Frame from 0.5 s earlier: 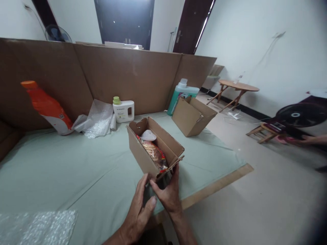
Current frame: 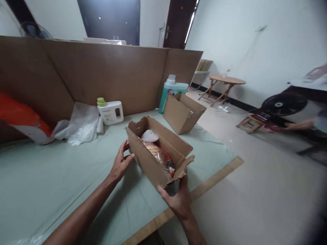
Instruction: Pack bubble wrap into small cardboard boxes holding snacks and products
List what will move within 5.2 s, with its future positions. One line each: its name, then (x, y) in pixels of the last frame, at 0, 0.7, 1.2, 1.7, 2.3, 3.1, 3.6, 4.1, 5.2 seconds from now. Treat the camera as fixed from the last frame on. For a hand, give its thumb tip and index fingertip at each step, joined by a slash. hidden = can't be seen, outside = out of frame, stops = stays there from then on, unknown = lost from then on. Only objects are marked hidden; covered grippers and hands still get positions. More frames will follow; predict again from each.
cardboard box with cracker packet: (158, 155) (222, 143) (211, 140) (159, 142) stops
long bubble wrap strip: outside outside outside outside (38, 228) (92, 177) (74, 183) stops
left hand: (136, 153)/(131, 139) (193, 144)/(187, 130) (180, 178)/(184, 165) outside outside (74, 201)/(74, 183) unknown
right hand: (161, 183)/(182, 164) (215, 166)/(236, 154) (209, 160)/(230, 150) unknown

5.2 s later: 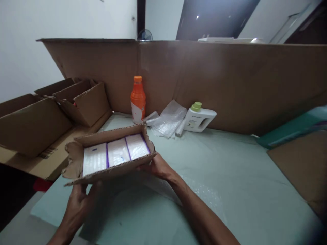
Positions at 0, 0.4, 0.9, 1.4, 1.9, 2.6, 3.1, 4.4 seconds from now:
long bubble wrap strip: (189, 194) (189, 194) (189, 194) (189, 194) (189, 194) (189, 194) (189, 194) outside
cardboard box with white and purple packs: (112, 155) (176, 135) (180, 136) (175, 135) stops
left hand: (101, 177)/(95, 168) (154, 146)/(150, 134) (159, 144)/(152, 128) (158, 166)/(160, 151) (149, 157)/(147, 143) (154, 164)/(154, 150) (132, 173)/(131, 164) (163, 189)/(169, 176)
right hand: (137, 167)/(140, 140) (184, 152)/(186, 144) (186, 150)/(190, 142) (187, 168)/(188, 154) (207, 172)/(206, 162) (181, 166)/(182, 152) (223, 205)/(219, 194) outside

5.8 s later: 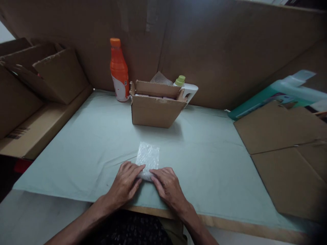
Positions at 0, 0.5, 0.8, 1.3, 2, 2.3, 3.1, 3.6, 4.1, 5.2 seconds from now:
long bubble wrap strip: (148, 163) (149, 159) (143, 173) (149, 162) (147, 172) (144, 174) (163, 165) (147, 162) (147, 163) (167, 93)
left hand: (140, 177)/(145, 165) (137, 165)/(131, 152) (143, 169)/(138, 158) (135, 161)/(133, 150) (132, 152)/(135, 153) (121, 158)/(120, 160) (128, 163)/(125, 157) (133, 159)/(135, 150) (139, 171)/(144, 158) (138, 90)/(143, 84)
right hand: (153, 177)/(147, 173) (151, 170)/(147, 165) (154, 172)/(151, 168) (158, 170)/(155, 168) (158, 195)/(156, 189) (156, 187)/(153, 186) (201, 172)/(200, 168) (153, 172)/(149, 163) (154, 173)/(149, 163) (193, 99)/(187, 90)

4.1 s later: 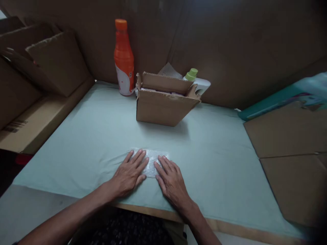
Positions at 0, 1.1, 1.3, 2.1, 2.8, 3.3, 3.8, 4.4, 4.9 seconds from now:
long bubble wrap strip: (151, 163) (183, 88) (174, 83) (167, 93) (224, 126) (197, 93) (199, 103) (292, 131) (307, 130)
cardboard box with white and purple packs: (165, 102) (165, 102) (165, 102) (165, 102) (240, 135) (220, 103) (211, 110) (290, 139) (299, 137)
left hand: (143, 171)/(148, 157) (148, 84)/(154, 77) (151, 79)/(157, 82) (137, 100)/(135, 95) (199, 139)/(193, 127) (177, 124)/(168, 109) (171, 130)/(165, 116) (251, 128)/(244, 112) (269, 140)/(250, 125)
right hand: (158, 174)/(153, 163) (214, 96)/(207, 86) (193, 83)/(186, 85) (197, 104)/(195, 100) (237, 156)/(239, 154) (218, 132)/(220, 124) (211, 132)/(216, 130) (267, 160)/(289, 156) (256, 158)/(277, 154)

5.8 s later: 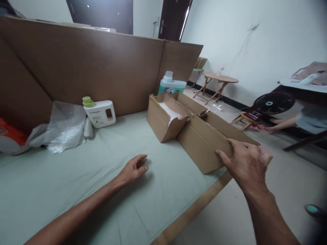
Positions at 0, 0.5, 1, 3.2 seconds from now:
left hand: (149, 168)/(148, 157) (135, 182)/(137, 172) (188, 167)/(183, 147) outside
right hand: (221, 145)/(224, 139) (225, 149)/(230, 139) (209, 168)/(233, 155) (75, 176)/(73, 174)

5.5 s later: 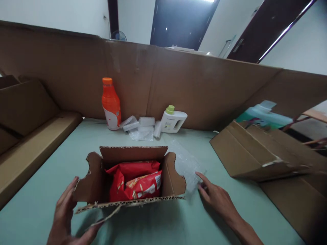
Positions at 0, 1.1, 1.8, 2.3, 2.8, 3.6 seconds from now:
cardboard box with red snack bags: hidden (134, 174) (142, 160) stops
square bubble wrap sheet: (186, 163) (186, 163) (186, 171) outside (153, 242) (155, 238)
right hand: (200, 184)/(193, 173) (170, 192)/(159, 174) (199, 170)/(200, 171) outside (184, 211)/(186, 194) (165, 198)/(160, 185)

